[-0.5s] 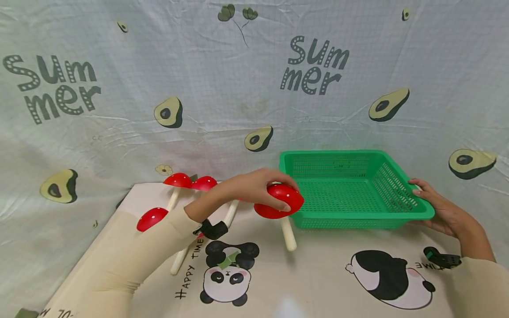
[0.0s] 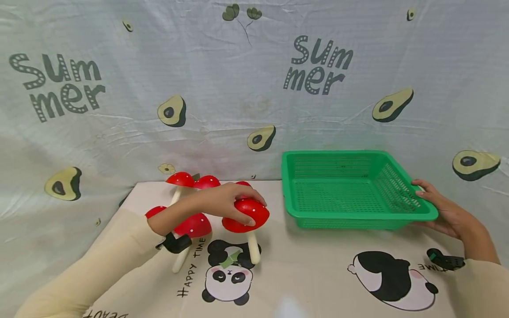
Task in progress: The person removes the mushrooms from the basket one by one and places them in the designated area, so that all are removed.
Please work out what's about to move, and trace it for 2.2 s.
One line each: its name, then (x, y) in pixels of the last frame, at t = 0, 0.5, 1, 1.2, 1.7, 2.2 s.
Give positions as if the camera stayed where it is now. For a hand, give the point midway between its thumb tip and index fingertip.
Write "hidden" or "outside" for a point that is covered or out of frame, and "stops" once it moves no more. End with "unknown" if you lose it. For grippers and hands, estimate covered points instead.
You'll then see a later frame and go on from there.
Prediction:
red-capped toy mushroom with white stem: (247, 223) (235, 236) (233, 241) (232, 240) (230, 240) hidden
left hand: (254, 215) (241, 233) (238, 238) stops

